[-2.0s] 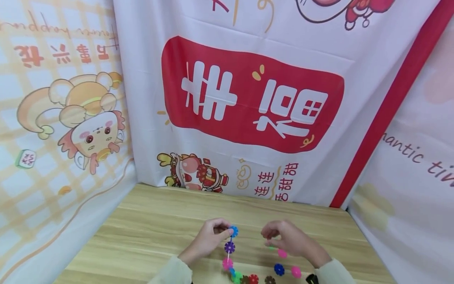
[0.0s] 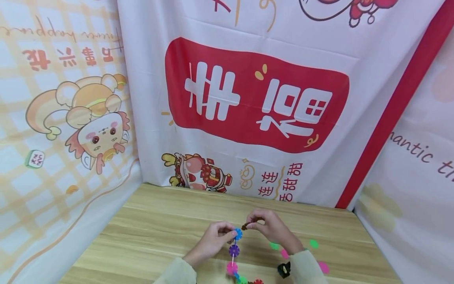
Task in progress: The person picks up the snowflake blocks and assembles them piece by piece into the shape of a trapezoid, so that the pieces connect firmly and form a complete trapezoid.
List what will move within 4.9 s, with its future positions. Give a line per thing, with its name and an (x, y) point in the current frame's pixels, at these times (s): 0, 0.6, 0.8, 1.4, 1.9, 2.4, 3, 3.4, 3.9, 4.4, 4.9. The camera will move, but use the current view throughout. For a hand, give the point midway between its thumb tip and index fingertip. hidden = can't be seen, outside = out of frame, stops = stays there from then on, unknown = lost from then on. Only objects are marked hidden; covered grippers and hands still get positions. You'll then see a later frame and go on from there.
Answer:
brown snowflake block: (247, 229) (245, 226) (246, 228) (242, 229) (233, 229) stops
dark blue snowflake block: (282, 270) (282, 270) (282, 270) (282, 270) (282, 270) (281, 269) (273, 256) (263, 235) (250, 225) (245, 225) (242, 226)
left hand: (234, 231) (234, 231) (235, 230) (242, 228) (237, 228) stops

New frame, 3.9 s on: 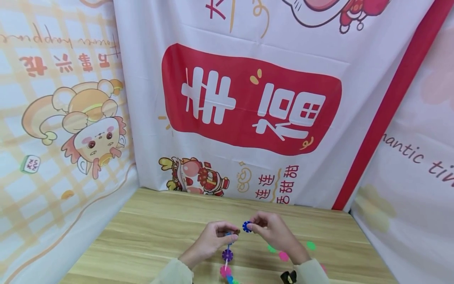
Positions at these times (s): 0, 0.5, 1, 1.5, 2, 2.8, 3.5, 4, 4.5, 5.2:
multicolored snowflake block chain: (226, 270) (227, 270) (236, 269) (239, 264) (237, 269) (237, 268) (237, 270) (237, 270) (234, 268) (232, 270)
brown snowflake block: (234, 232) (233, 232) (233, 233) (232, 234) (231, 236) (230, 237) (231, 239) (232, 241) (231, 241) hidden
dark blue snowflake block: (247, 226) (241, 227) (239, 228) (238, 228) (235, 227) (233, 229) (235, 231) stops
light green snowflake block: (272, 249) (272, 249) (272, 249) (272, 249) (272, 249) (271, 252) (254, 229) (246, 230) (244, 231) hidden
right hand: (245, 225) (241, 225) (238, 226) (239, 226) (266, 239) (266, 248) (253, 229) (246, 229) (242, 230) (242, 233)

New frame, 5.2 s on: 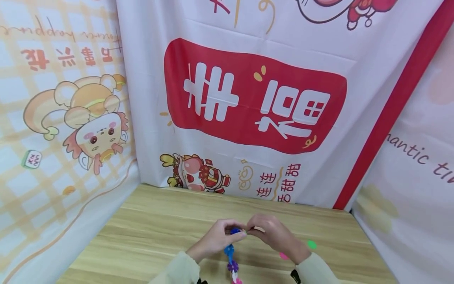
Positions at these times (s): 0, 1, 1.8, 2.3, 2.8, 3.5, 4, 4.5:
multicolored snowflake block chain: (233, 267) (232, 258) (233, 258) (234, 257) (233, 257) (236, 257) (238, 254) (240, 254)
light green snowflake block: hidden (270, 232) (268, 230) (258, 222) (248, 222) (245, 223) (243, 223) (240, 223)
left hand: (242, 229) (236, 224) (238, 224) (239, 224) (239, 225) (241, 227) (238, 222) (235, 223)
right hand: (244, 231) (264, 233) (267, 229) (257, 224) (248, 224) (243, 224) (259, 226) (282, 246)

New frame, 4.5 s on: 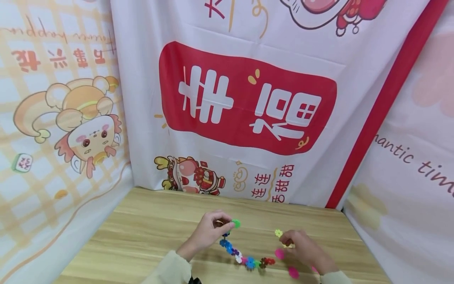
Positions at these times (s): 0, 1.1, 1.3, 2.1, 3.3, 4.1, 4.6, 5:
multicolored snowflake block chain: (236, 254) (236, 255) (236, 255) (236, 255) (236, 262) (236, 268) stops
brown snowflake block: hidden (225, 242) (224, 242) (225, 241) (225, 246) (226, 247) (225, 251) (225, 251)
dark blue snowflake block: (226, 234) (225, 236) (225, 236) (226, 235) (226, 238) (228, 241) (227, 245) (226, 245)
light green snowflake block: (236, 223) (235, 224) (236, 223) (237, 223) (237, 227) (241, 232) (236, 227) (235, 227)
pink snowflake block: (279, 254) (279, 255) (278, 254) (272, 235) (246, 222) (245, 225) stops
left hand: (232, 223) (231, 223) (231, 224) (232, 221) (233, 224) (239, 225) stops
right hand: (277, 245) (274, 252) (274, 253) (268, 234) (243, 222) (243, 225) (261, 234) (284, 257)

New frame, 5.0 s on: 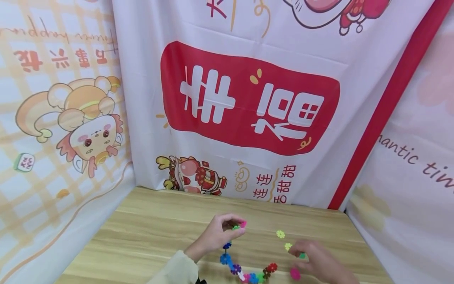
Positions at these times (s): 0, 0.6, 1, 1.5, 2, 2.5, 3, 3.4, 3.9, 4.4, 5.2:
multicolored snowflake block chain: (236, 269) (235, 270) (236, 270) (237, 269) (237, 269) (237, 270) (244, 278) (253, 283) (252, 281) (252, 283) (245, 281)
brown snowflake block: (226, 252) (226, 253) (227, 253) (228, 252) (227, 253) (226, 255) (236, 270) hidden hidden hidden (236, 273)
dark blue snowflake block: (227, 245) (226, 246) (228, 246) (229, 246) (227, 246) (227, 248) (233, 262) hidden hidden hidden (233, 265)
light green snowflake block: hidden hidden hidden hidden hidden hidden (236, 253) (218, 283) (218, 282) (219, 283) (234, 257)
light green snowflake block: (236, 227) (236, 228) (238, 228) (239, 228) (238, 228) (238, 230) (238, 247) (216, 277) (216, 278) (216, 278) (236, 250)
pink snowflake block: (243, 225) (242, 225) (244, 225) (245, 225) (244, 226) (245, 228) (241, 239) (211, 269) (210, 270) (212, 269) (238, 241)
pink snowflake block: (295, 273) (294, 272) (286, 248) (267, 223) (254, 218) (249, 221) (244, 229) (207, 264) (208, 265) (209, 262) (239, 235)
pink snowflake block: (318, 268) (318, 268) (318, 268) (318, 268) (318, 268) (318, 268) (318, 268) (318, 268) (318, 268) (317, 269) (262, 228)
left hand: (241, 225) (240, 226) (242, 226) (243, 226) (242, 226) (242, 228) (243, 231) (234, 231) (203, 256) (205, 260) (235, 231)
right hand: (285, 258) (288, 272) (281, 252) (263, 224) (252, 219) (246, 221) (243, 230) (266, 224) (302, 256) (311, 268) (260, 226)

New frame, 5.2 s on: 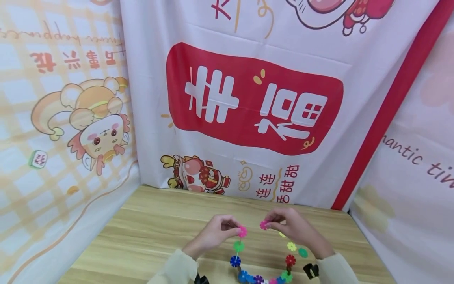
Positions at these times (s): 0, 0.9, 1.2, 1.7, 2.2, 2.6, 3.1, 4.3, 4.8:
multicolored snowflake block chain: (248, 277) (247, 278) (244, 278) (245, 280) (245, 279) (247, 277) (247, 270) (242, 265) (241, 264)
brown snowflake block: (238, 269) (241, 271) (238, 272) (238, 271) (238, 269) (239, 267) (239, 260) (234, 255) (233, 254)
dark blue snowflake block: (236, 261) (237, 264) (235, 264) (235, 262) (234, 261) (236, 258) (235, 252) (231, 247) (231, 247)
light green snowflake block: (237, 253) (239, 255) (238, 255) (238, 253) (238, 252) (239, 251) (239, 245) (235, 242) (235, 242)
light green snowflake block: (238, 246) (241, 247) (240, 247) (240, 246) (240, 246) (242, 245) (242, 241) (238, 238) (238, 237)
pink snowflake block: (242, 232) (244, 230) (245, 230) (245, 227) (245, 228) (245, 228) (244, 225) (242, 222) (242, 222)
pink snowflake block: (265, 225) (251, 225) (251, 226) (251, 225) (252, 225) (253, 226) (252, 223) (249, 220) (249, 221)
yellow snowflake block: (292, 246) (292, 246) (292, 246) (292, 246) (292, 246) (291, 245) (292, 245) (263, 216) (257, 217)
left hand: (238, 228) (240, 226) (241, 225) (246, 224) (249, 227) (250, 228) (249, 225) (247, 220) (247, 221)
right hand: (262, 223) (250, 224) (249, 225) (250, 226) (272, 228) (288, 243) (287, 245) (264, 216) (256, 218)

